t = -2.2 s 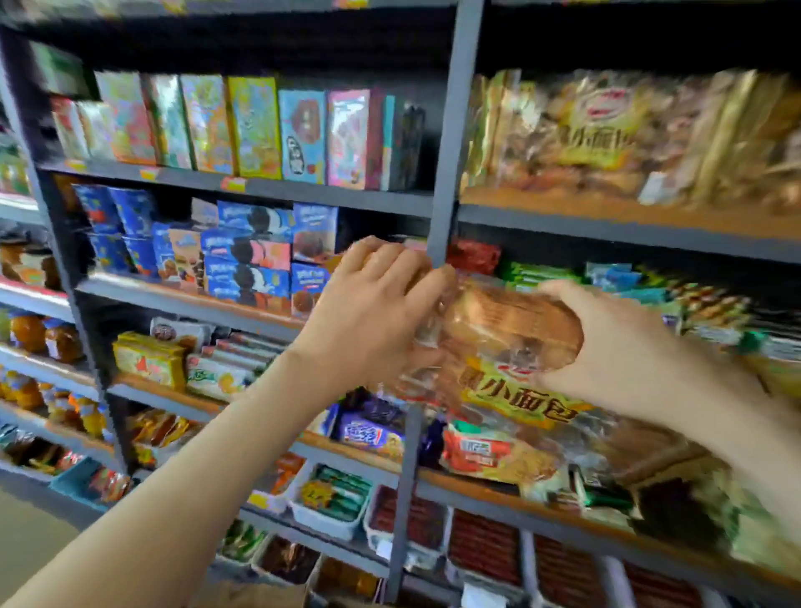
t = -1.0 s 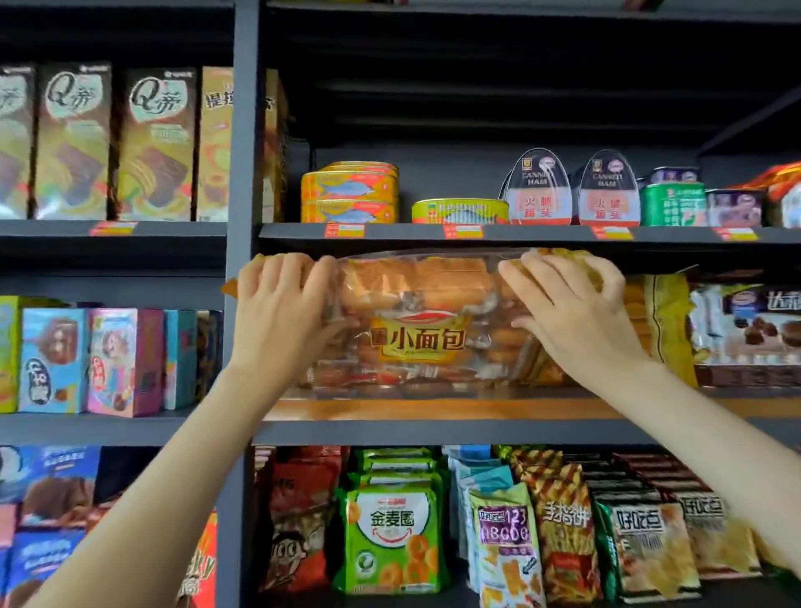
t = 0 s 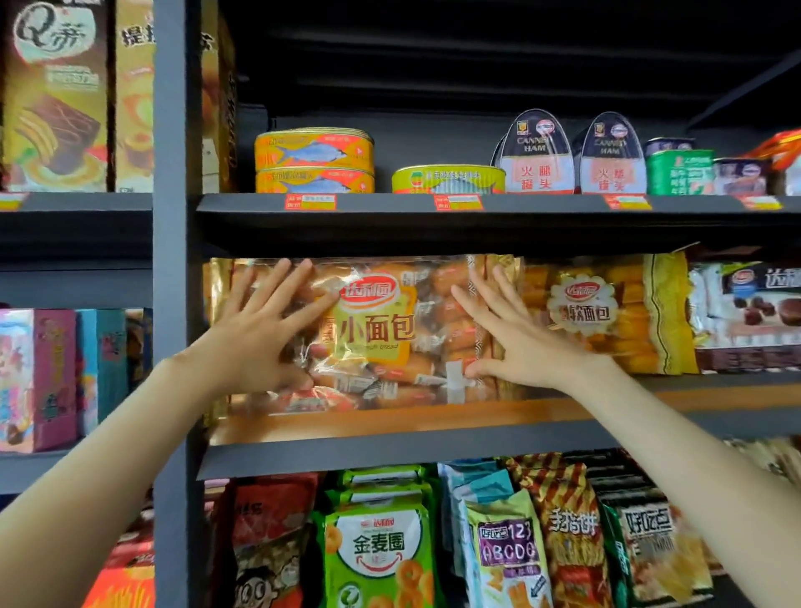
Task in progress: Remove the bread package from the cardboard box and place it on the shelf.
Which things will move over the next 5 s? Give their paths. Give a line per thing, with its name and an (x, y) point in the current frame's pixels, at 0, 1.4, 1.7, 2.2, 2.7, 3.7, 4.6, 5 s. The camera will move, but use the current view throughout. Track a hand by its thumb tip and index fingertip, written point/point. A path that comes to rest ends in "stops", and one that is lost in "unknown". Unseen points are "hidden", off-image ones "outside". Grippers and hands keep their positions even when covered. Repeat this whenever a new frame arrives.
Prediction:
clear and gold bag of mini French bread: (367, 333) (614, 325) stops
left hand: (318, 379)/(335, 285) (588, 342)/(600, 290) (624, 358)/(653, 296) (646, 360)/(653, 295) outside outside outside outside
right hand: (460, 370)/(453, 283) (627, 349)/(595, 297) (738, 347)/(726, 276) (738, 347)/(712, 283) outside outside outside outside

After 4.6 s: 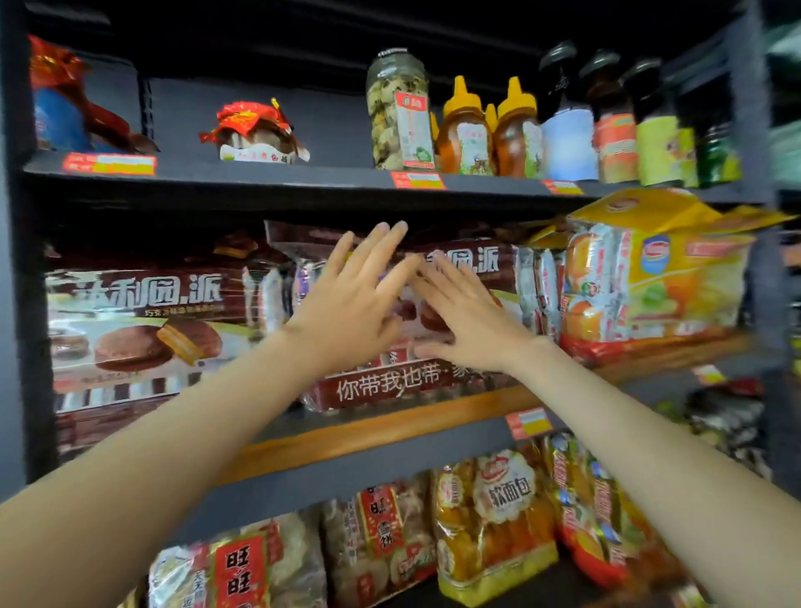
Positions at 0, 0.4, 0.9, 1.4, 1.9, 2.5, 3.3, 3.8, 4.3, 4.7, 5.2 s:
left hand: (396, 312)/(404, 259) (456, 355)/(469, 290) (512, 313)/(493, 277) (489, 596)/(501, 501) (492, 560)/(504, 497) outside/(281, 551) outside/(275, 562) outside outside outside outside
right hand: (409, 348)/(408, 262) (578, 309)/(649, 237) (583, 327)/(625, 254) (625, 532)/(657, 443) (602, 533)/(648, 443) (391, 607)/(358, 526) (352, 591)/(336, 508) outside outside outside outside

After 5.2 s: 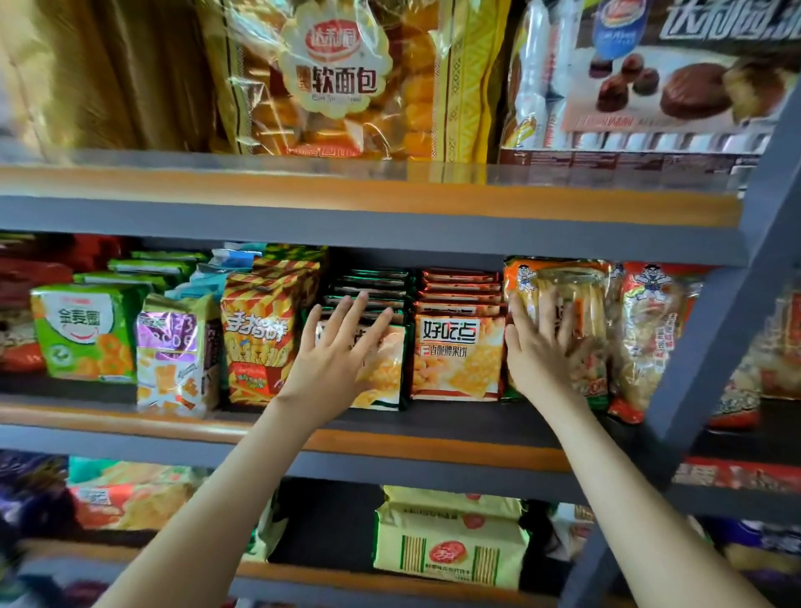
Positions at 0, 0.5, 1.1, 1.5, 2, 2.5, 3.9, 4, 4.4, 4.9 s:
left hand: (372, 391)/(380, 311) (96, 391)/(111, 340) (133, 350)/(78, 284) (99, 329)/(68, 271) (178, 361)/(174, 302) (260, 393)/(277, 325) (51, 356)/(19, 302) (54, 357)/(30, 303) (38, 355)/(31, 296) (27, 337)/(17, 296)
right hand: (508, 324)/(514, 288) (239, 401)/(204, 326) (145, 402)/(139, 318) (126, 377)/(126, 309) (233, 348)/(253, 277) (314, 427)/(324, 313) (57, 374)/(17, 288) (64, 370)/(17, 289) (77, 377)/(19, 302) (70, 369)/(15, 304)

